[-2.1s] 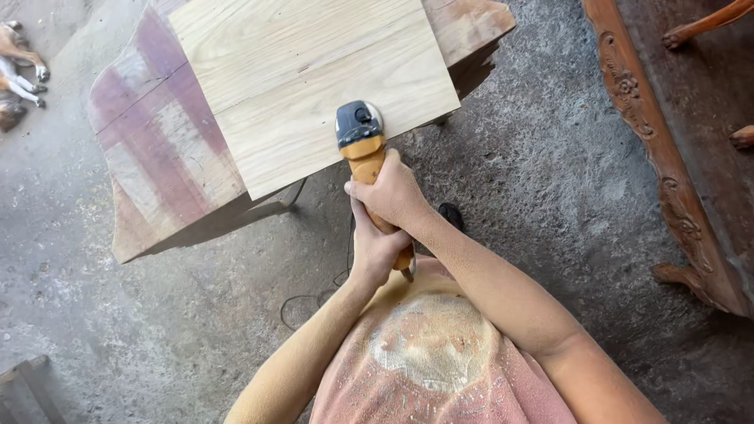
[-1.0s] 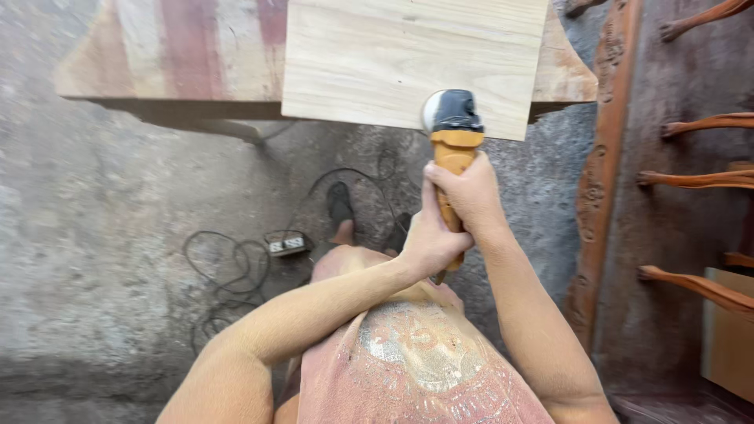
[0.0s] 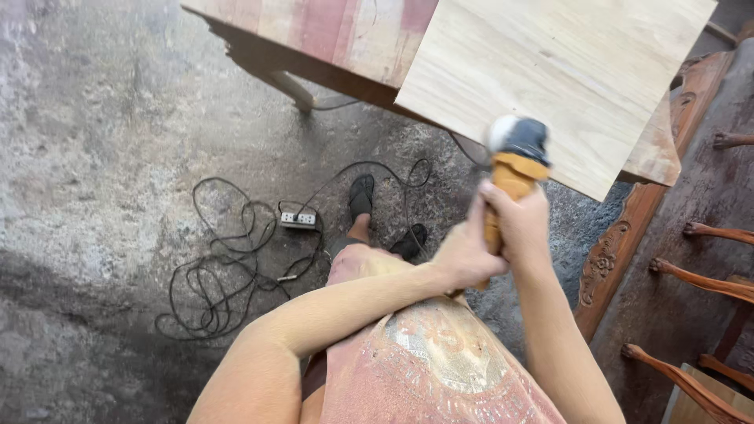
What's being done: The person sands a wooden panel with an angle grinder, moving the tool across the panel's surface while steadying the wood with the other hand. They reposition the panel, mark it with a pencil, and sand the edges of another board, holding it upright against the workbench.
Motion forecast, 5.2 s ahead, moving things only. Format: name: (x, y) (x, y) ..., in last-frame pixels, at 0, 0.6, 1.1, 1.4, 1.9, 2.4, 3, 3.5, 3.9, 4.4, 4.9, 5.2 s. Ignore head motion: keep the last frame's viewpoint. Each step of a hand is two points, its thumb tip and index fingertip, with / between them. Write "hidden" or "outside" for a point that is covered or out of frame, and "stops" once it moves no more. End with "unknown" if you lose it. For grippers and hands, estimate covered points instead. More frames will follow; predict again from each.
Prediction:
orange and black angle grinder: (510, 188) (469, 114) (555, 134) (471, 53) (691, 138) (562, 54) (704, 108) outside (711, 35) outside outside outside
left hand: (507, 262)/(480, 185) (482, 190)/(439, 126) (544, 199)/(514, 125) (488, 125)/(438, 58) (674, 209)/(648, 138) (580, 131)/(532, 74) (678, 172)/(661, 101) (597, 51)/(546, 9) outside outside stops
right hand: (486, 191)/(502, 182) (447, 123)/(462, 113) (532, 132)/(542, 127) (446, 52)/(464, 48) (663, 135)/(671, 136) (546, 54)/(558, 44) (675, 102)/(682, 106) outside (686, 29)/(693, 30) outside outside outside

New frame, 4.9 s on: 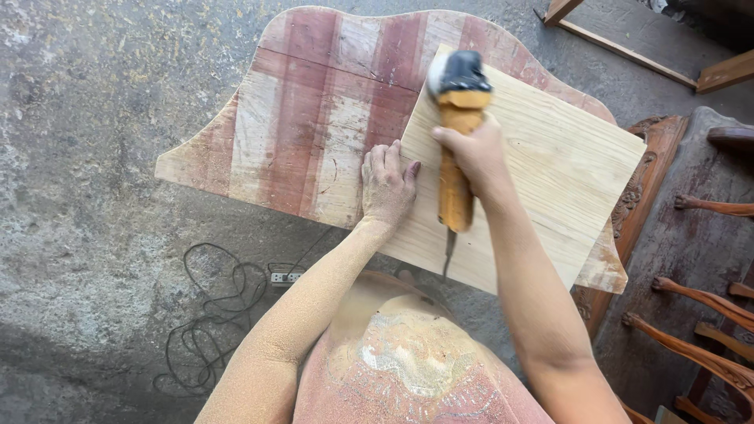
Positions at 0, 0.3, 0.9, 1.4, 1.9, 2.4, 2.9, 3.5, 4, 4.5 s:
orange and black angle grinder: (459, 125) (500, 118) (676, 341) outside (743, 410) (654, 392) (435, 361) (416, 345) (431, 357) (461, 359)
pale square wooden panel: (518, 174) (518, 174) (496, 187) (681, 125) (464, 203) (527, 249) stops
left hand: (417, 165)/(395, 140) (418, 164)/(396, 140) (447, 284)/(468, 236) (585, 235)/(590, 222) (429, 252)/(423, 235) (438, 270)/(435, 268) unknown
right hand: (439, 131)/(459, 116) (477, 123)/(488, 116) (665, 335)/(671, 323) outside/(737, 420) (721, 409)/(739, 391) (632, 395)/(643, 368) (412, 375)/(438, 340) (394, 360)/(425, 329) (400, 364)/(429, 333) (436, 366)/(462, 339)

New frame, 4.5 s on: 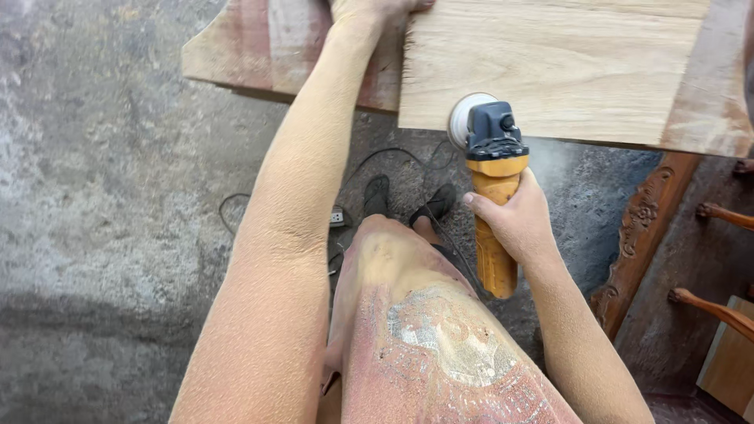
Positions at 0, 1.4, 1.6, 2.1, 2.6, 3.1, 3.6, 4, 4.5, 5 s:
orange and black angle grinder: (496, 187) (575, 200) (624, 198) (548, 177) (589, 175) (596, 178) (563, 161) (613, 151) (581, 149) (493, 153)
left hand: outside outside outside (549, 270)/(522, 175) (576, 256)/(555, 167) (571, 254)/(563, 168) (567, 241)/(546, 163) (593, 230)/(578, 144) (575, 232)/(549, 148) (525, 233)/(480, 168)
right hand: (470, 197)/(495, 171) (549, 204)/(568, 186) (594, 193)/(609, 182) (528, 176)/(549, 166) (564, 167)/(585, 164) (572, 173)/(588, 171) (549, 163)/(569, 151) (591, 147)/(602, 147) (557, 149)/(578, 141) (475, 166)/(499, 143)

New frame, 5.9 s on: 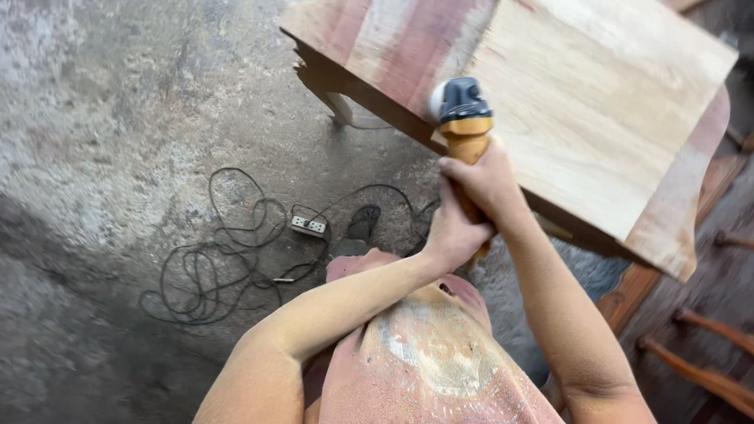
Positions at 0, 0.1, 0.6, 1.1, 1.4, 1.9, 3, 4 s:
orange and black angle grinder: (468, 151) (489, 129) (510, 145) (562, 133) (519, 139) (546, 108) outside (663, 151)
pale square wooden panel: (591, 108) (591, 108) (591, 108) (591, 108) (593, 79) (594, 82) (591, 95) (594, 90)
left hand: (496, 222)/(449, 168) (515, 204)/(464, 150) (572, 202)/(503, 163) (462, 152)/(444, 144) (461, 141)/(456, 146) (460, 144)/(454, 147) (456, 144)/(451, 149) (470, 165)/(449, 120)
right hand: (446, 162)/(466, 138) (465, 142)/(484, 119) (495, 165)/(503, 135) (540, 151)/(550, 128) (505, 156)/(514, 125) (528, 129)/(533, 102) (572, 3)/outside (638, 137)/(653, 137)

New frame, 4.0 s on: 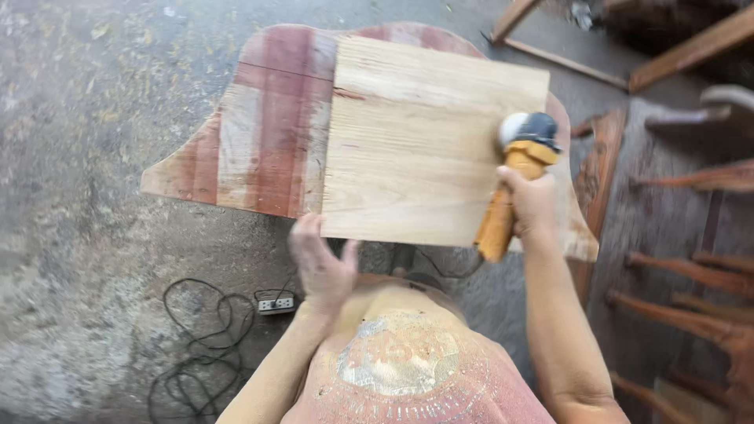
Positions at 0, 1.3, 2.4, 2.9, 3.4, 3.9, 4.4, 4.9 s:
orange and black angle grinder: (522, 173) (483, 259) (499, 192) (516, 106) (496, 184) (371, 114) (380, 106) (548, 203)
left hand: (367, 243)/(330, 214) (463, 311)/(468, 240) (469, 246)/(478, 186) (497, 165)/(500, 103) (477, 238)/(471, 169) (406, 174)/(352, 123) (418, 166)/(409, 153) (515, 287)/(521, 198)
right hand: (497, 168)/(511, 162) (470, 240)/(485, 252) (487, 178)/(492, 182) (502, 96)/(511, 113) (481, 172)/(481, 185) (356, 119)/(375, 109) (360, 117)/(372, 111) (524, 191)/(534, 193)

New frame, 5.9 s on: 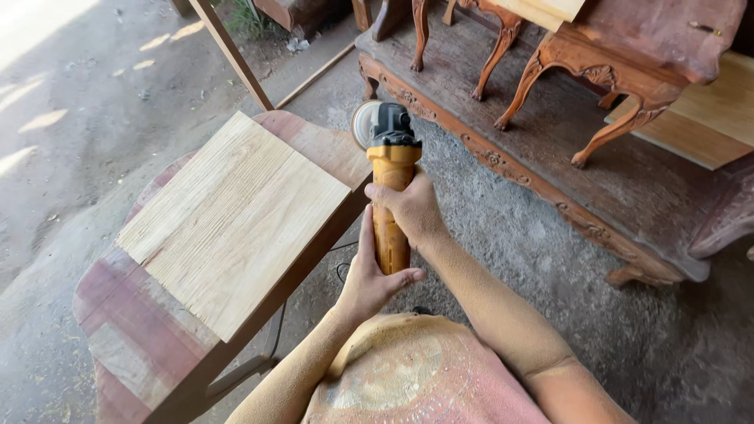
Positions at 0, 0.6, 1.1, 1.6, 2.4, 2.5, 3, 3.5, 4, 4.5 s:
orange and black angle grinder: (391, 181) (391, 215) (305, 218) (283, 219) (268, 233) (274, 233) (293, 241) (270, 221) (292, 244) (259, 240)
left hand: (421, 275)/(367, 204) (425, 288)/(417, 234) (336, 289)/(330, 244) (310, 280)/(309, 242) (287, 303)/(298, 248) (295, 305)/(302, 253) (300, 315)/(311, 258) (299, 295)/(303, 252) (313, 309)/(317, 272) (296, 289)/(294, 268)
right hand: (371, 189)/(383, 171) (364, 238)/(379, 195) (404, 276)/(420, 247) (427, 264)/(436, 266) (238, 294)/(287, 228) (241, 289)/(282, 232) (282, 276)/(315, 234) (395, 213)/(436, 168) (253, 283)/(296, 228) (243, 278)/(254, 244)

